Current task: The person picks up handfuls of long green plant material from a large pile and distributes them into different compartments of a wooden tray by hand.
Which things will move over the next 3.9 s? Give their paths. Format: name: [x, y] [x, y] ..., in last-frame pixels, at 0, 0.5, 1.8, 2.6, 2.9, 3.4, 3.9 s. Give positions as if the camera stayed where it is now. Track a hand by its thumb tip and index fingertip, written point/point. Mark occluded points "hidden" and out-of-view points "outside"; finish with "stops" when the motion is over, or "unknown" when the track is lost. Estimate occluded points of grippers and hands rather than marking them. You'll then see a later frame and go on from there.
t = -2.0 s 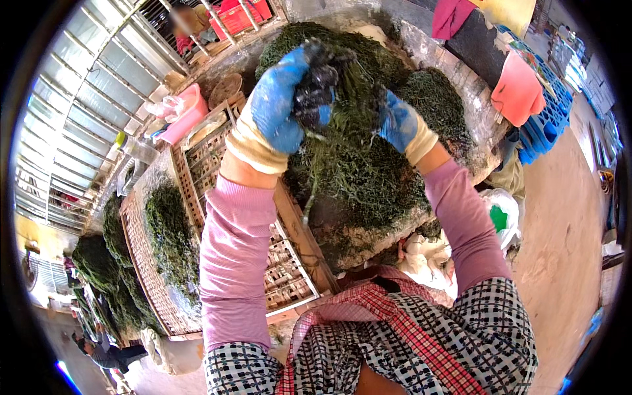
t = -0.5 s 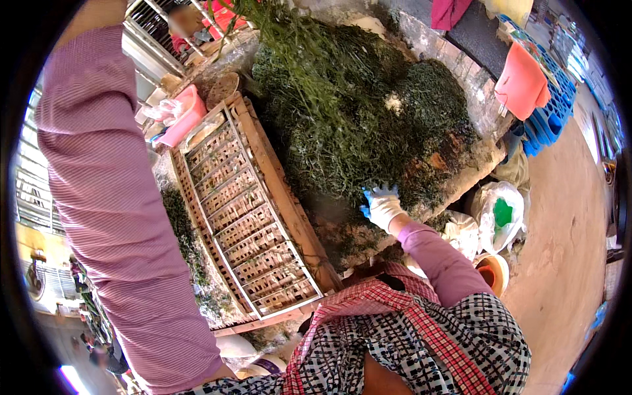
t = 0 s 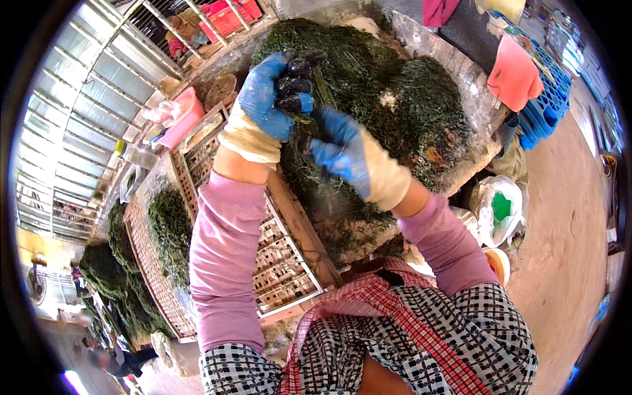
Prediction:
bunch of long green seaweed strands: [318, 104] [297, 130] [125, 89] [221, 216] [203, 207] [195, 146] [214, 145]
left hand: [279, 50]/[295, 54] [281, 102]/[294, 95] [102, 93]/[119, 61] [195, 219]/[209, 207] [172, 215]/[183, 217] [170, 172]/[179, 165] [206, 164]/[196, 151]
right hand: [317, 152]/[309, 125] [317, 119]/[295, 93] [386, 188]/[387, 180] [244, 214]/[221, 216] [248, 194]/[250, 190] [229, 114]/[232, 114] [234, 124]/[242, 119]

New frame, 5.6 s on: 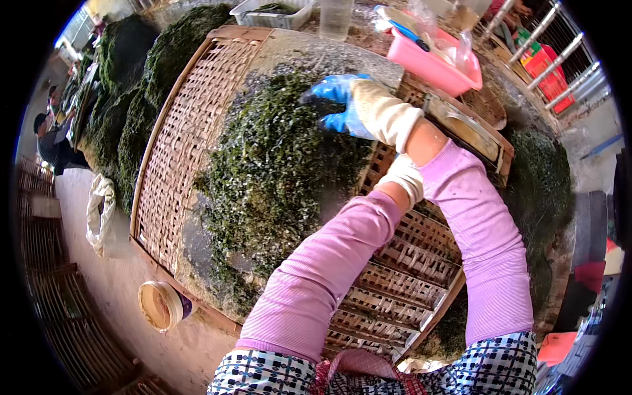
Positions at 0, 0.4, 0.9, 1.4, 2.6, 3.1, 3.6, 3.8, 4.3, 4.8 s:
bunch of long green seaweed strands: hidden hidden [459, 157] [436, 141] [474, 169] [409, 132] [454, 150] [403, 128] [464, 158] [449, 148]
small clump of seaweed scraps: [314, 102] [287, 92] [464, 78] [444, 147] hidden hidden hidden hidden hidden hidden
left hand: [417, 183]/[417, 173] [432, 162]/[439, 155] [425, 153]/[426, 136] [417, 136]/[397, 143] [462, 190]/[459, 161] [453, 194]/[452, 180] [445, 176]/[436, 147] [451, 181]/[445, 144] [417, 180]/[415, 168] [448, 185]/[433, 163]
right hand: [330, 129]/[311, 104] [294, 94]/[284, 79] [479, 65]/[472, 52] [463, 158]/[465, 144] [487, 191]/[496, 170] [428, 140]/[424, 135] [468, 159]/[469, 144] [431, 128]/[432, 104] [394, 151]/[390, 138] [469, 166]/[468, 151]

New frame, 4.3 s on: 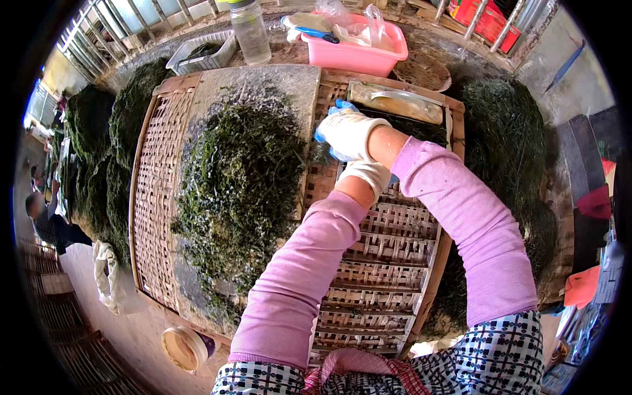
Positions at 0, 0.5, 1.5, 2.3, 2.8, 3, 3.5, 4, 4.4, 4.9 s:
bunch of long green seaweed strands: [410, 128] [387, 124] [407, 129] [393, 126] [436, 123] stops
wooden press block with metal handle: [395, 103] [395, 103] [395, 103] [395, 103] [394, 101] [393, 120] [429, 146] stops
bunch of long green seaweed strands: hidden hidden hidden hidden hidden hidden hidden hidden [484, 233] [570, 243]
left hand: [377, 164]/[373, 153] [402, 160]/[382, 143] [370, 102]/[368, 110] [377, 154]/[376, 130] [367, 143]/[358, 128] [369, 142]/[364, 127] [360, 135]/[352, 110] [404, 239]/[402, 214] [392, 237]/[392, 210] [396, 236]/[404, 208]
right hand: [337, 145]/[331, 133] [422, 134]/[416, 120] [413, 146]/[409, 121] [404, 133]/[401, 126] [398, 104]/[406, 100] [405, 119]/[412, 122] [443, 197]/[447, 182] [474, 264]/[492, 238] [506, 228]/[501, 224] [589, 235]/[599, 213]

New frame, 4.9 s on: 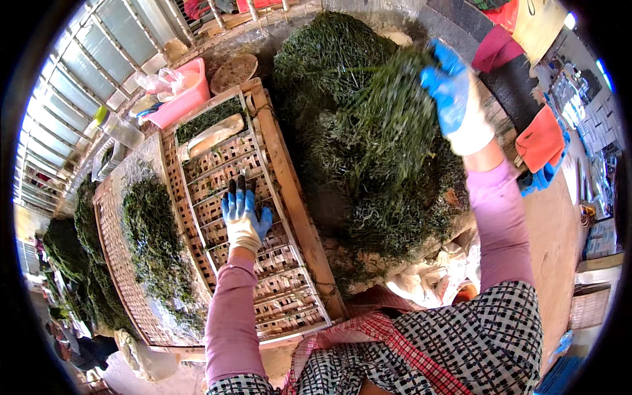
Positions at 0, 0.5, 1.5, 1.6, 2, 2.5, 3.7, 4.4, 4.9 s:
bunch of long green seaweed strands: [400, 104] [424, 50] [415, 151] [401, 162] [442, 180] [486, 82] [297, 83] [374, 175] [289, 240]
left hand: [260, 210]/[248, 187] [262, 209]/[246, 190] [354, 217]/[379, 196] [378, 210]/[393, 194] [439, 90]/[437, 87] unknown

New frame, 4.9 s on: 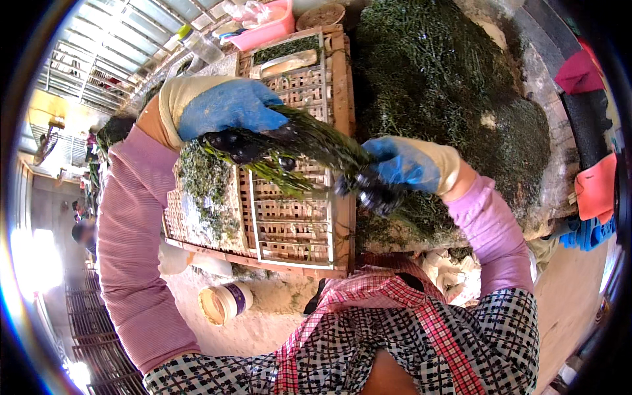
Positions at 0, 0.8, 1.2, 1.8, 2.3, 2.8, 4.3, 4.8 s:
bunch of long green seaweed strands: [311, 143] [254, 93] [285, 85] [279, 87] [247, 97] hidden [263, 90] [291, 84]
left hand: [280, 141]/[282, 139] [200, 102]/[195, 100] [282, 104]/[276, 87] [282, 104]/[272, 84] [289, 103]/[279, 84] [271, 88]/[284, 80] [263, 107]/[262, 99] [283, 98]/[282, 91]
right hand: [388, 173]/[344, 171] [314, 80]/[325, 75] [332, 69]/[342, 65] [305, 72]/[305, 66] [242, 81]/[235, 77] [198, 117]/[187, 116] [293, 75]/[290, 69] [323, 93]/[319, 81]

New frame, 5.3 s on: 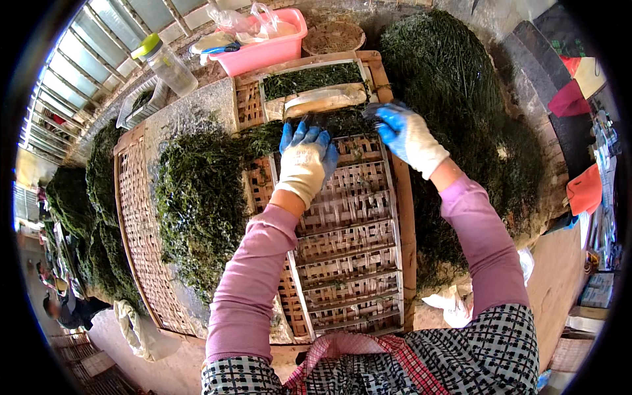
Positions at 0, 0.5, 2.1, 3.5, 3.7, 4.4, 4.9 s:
wooden press block with metal handle: [318, 101] [318, 101] [318, 101] [318, 101] [300, 105] [319, 128] [321, 124]
bunch of long green seaweed strands: [331, 124] [302, 131] [316, 125] [314, 128] [317, 111] stops
left hand: [331, 148]/[322, 131] [373, 150]/[365, 137] [342, 152]/[316, 133] [293, 147]/[270, 124] [288, 148]/[265, 124] [285, 144]/[262, 129] [279, 143]/[255, 129]
right hand: [381, 131]/[371, 113] [351, 113]/[347, 102] [343, 126]/[331, 114] [337, 104]/[333, 106] [308, 101]/[310, 89] [354, 131]/[359, 110] [458, 203]/[478, 179]

